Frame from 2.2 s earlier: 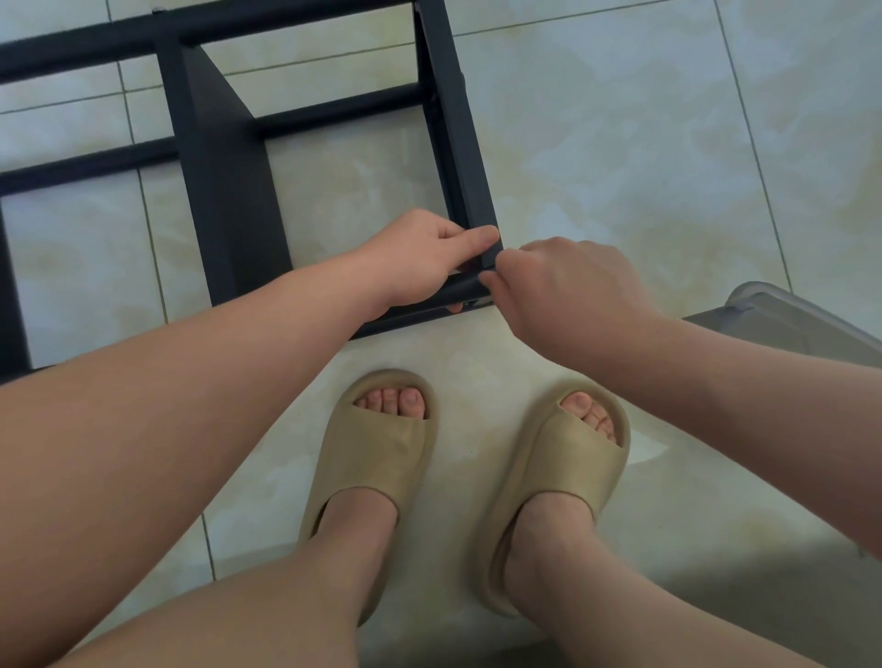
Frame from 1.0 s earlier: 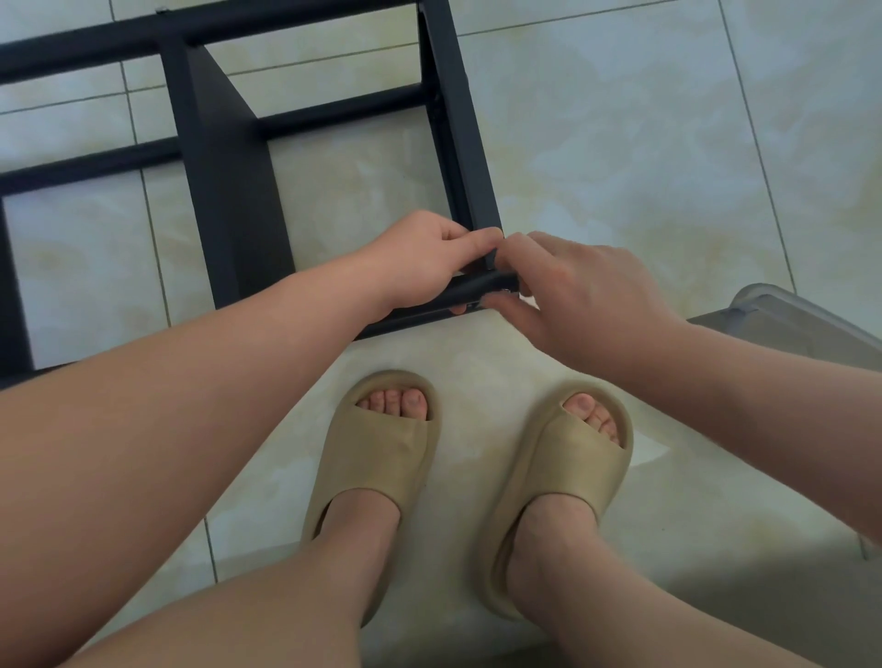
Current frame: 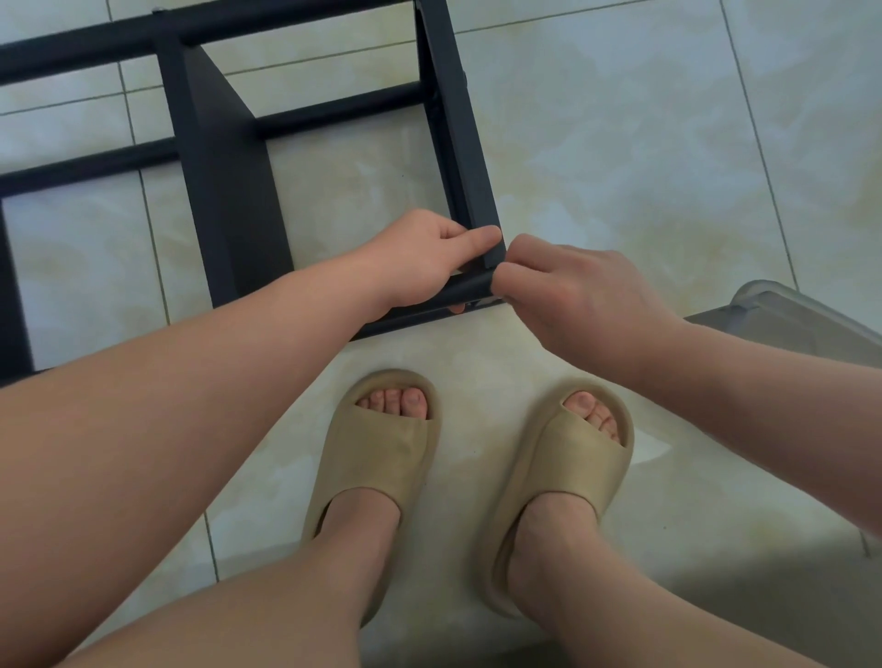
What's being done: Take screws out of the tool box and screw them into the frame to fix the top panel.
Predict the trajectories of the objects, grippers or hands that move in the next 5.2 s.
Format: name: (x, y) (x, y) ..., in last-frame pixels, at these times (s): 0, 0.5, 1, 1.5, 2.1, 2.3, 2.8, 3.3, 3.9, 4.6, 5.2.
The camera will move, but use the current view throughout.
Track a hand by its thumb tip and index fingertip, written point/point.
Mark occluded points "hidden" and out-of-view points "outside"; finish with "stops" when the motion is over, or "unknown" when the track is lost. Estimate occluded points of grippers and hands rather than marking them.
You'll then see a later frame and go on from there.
left hand: (500, 227)/(480, 276) (498, 228)/(479, 276) (496, 228)/(482, 274) (501, 226)/(480, 273) (499, 229)/(477, 273) (497, 229)/(479, 273) (497, 230)/(478, 272) (496, 228)/(477, 272) (497, 229)/(475, 272) (496, 230)/(480, 274) (500, 206)/(481, 253)
right hand: (537, 285)/(523, 290) (516, 288)/(522, 288) (493, 294)/(502, 271) (493, 290)/(508, 271) (504, 281)/(515, 277) (513, 288)/(520, 285) (514, 293)/(520, 290) (519, 287)/(517, 289) (526, 284)/(527, 290) (529, 288)/(530, 293) (523, 263)/(531, 266)

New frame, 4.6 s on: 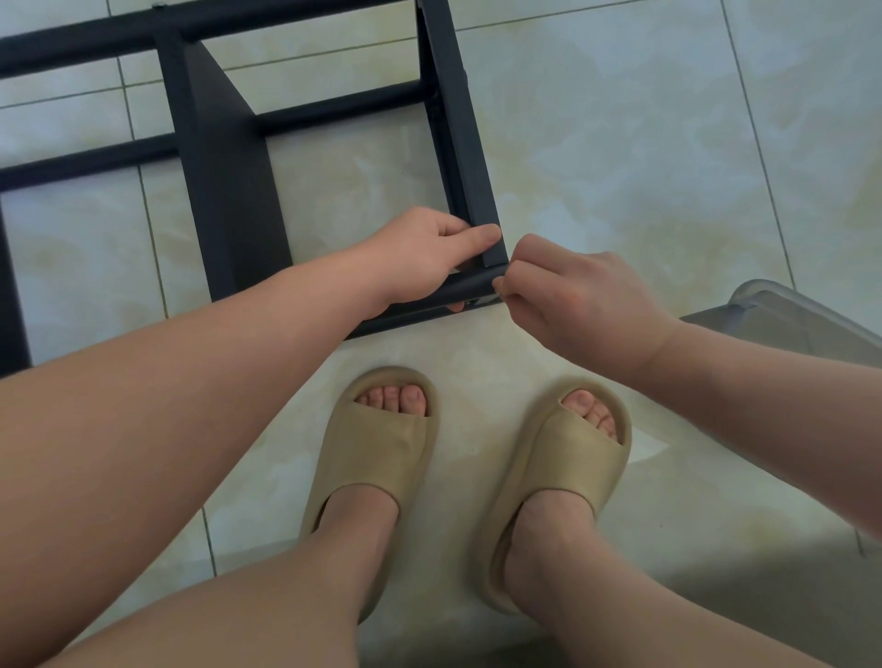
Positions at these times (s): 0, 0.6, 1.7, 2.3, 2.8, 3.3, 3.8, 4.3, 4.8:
black metal shelf frame: (234, 172) (233, 159) (231, 131) (231, 143) (231, 144) (231, 144) (230, 144) (230, 143) (230, 151)
silver screw: hidden (519, 270) (528, 212) (522, 239) hidden hidden hidden hidden hidden
left hand: (496, 227)/(480, 271) (500, 204)/(481, 250) (514, 145)/(490, 199) (513, 161)/(496, 216) (512, 165)/(494, 219) (512, 165)/(491, 218) (512, 168)/(497, 218) (512, 169)/(492, 218) (507, 179)/(486, 223)
right hand: (529, 285)/(530, 290) (522, 261)/(530, 264) (539, 202)/(547, 207) (521, 219)/(530, 243) (513, 219)/(518, 235) (508, 218)/(508, 242) (506, 225)/(521, 234) (509, 226)/(515, 236) (502, 233)/(511, 251)

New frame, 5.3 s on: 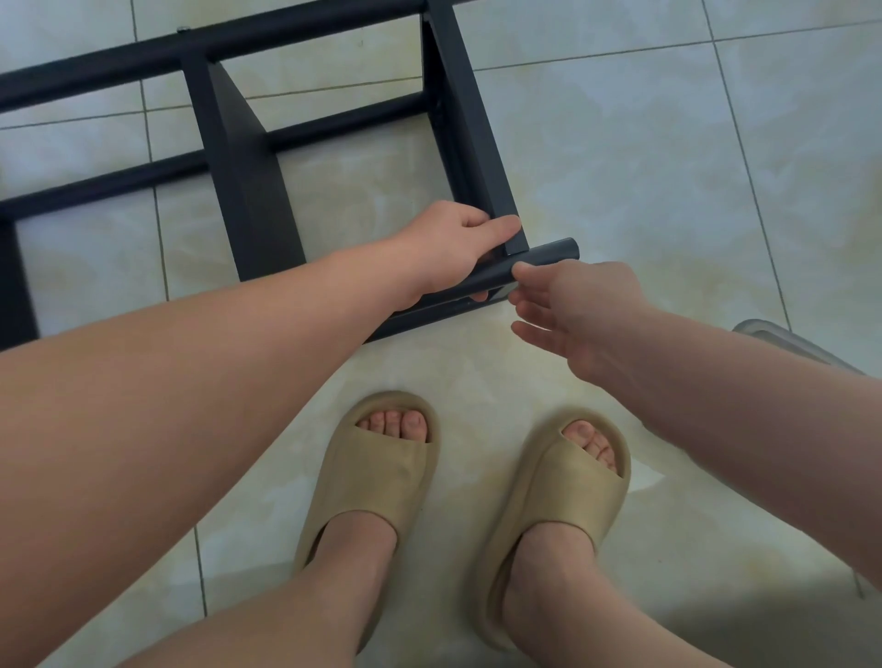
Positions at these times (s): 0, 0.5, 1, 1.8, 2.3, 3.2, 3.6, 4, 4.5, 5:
black metal shelf frame: (248, 182) (247, 181) (250, 192) (460, 202) stops
left hand: (517, 216)/(498, 260) (515, 218)/(489, 262) (516, 253)/(503, 283) (674, 418)/(709, 429) (697, 409)/(693, 426) (690, 411)/(681, 431) (671, 412)/(671, 433) (668, 416)/(669, 433) (641, 290)/(662, 335) (520, 284)/(566, 265)
right hand: (512, 274)/(522, 283) (514, 274)/(516, 286) (538, 282)/(531, 315) (776, 434)/(761, 422) (792, 432)/(778, 425) (736, 426)/(736, 424) (783, 430)/(764, 416) (769, 425)/(750, 418) (735, 343)/(726, 334) (619, 269)/(607, 251)

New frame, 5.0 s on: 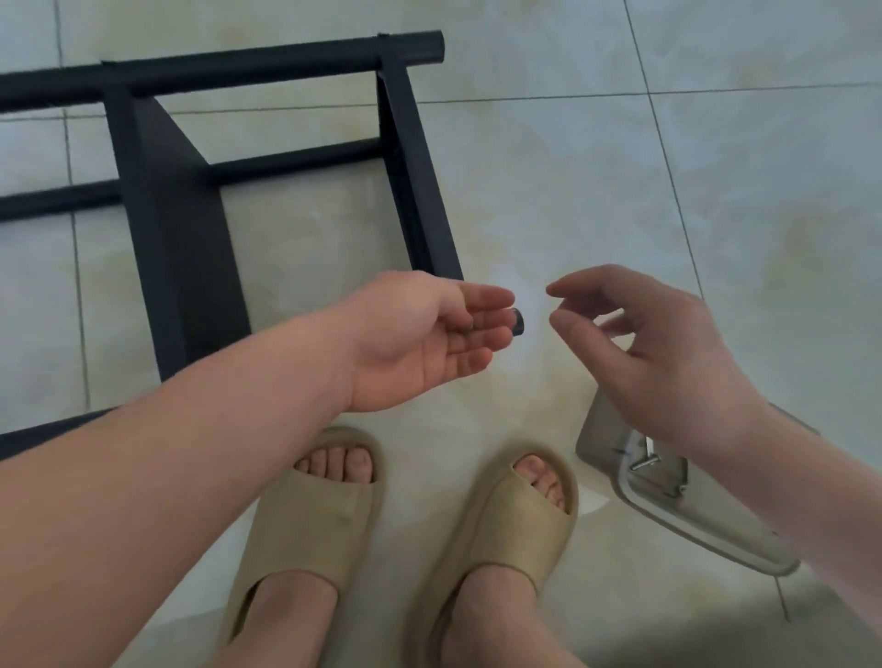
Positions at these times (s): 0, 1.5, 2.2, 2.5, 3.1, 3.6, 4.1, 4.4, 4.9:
black metal shelf frame: (186, 234) (197, 281) (195, 280) (194, 277) (194, 275) (196, 271) stops
left hand: (463, 325)/(508, 308) (431, 370)/(444, 379) (427, 383)/(434, 385) (437, 391)/(454, 382) stops
right hand: (558, 314)/(547, 295) (436, 415)/(430, 277) (430, 404)/(428, 293) stops

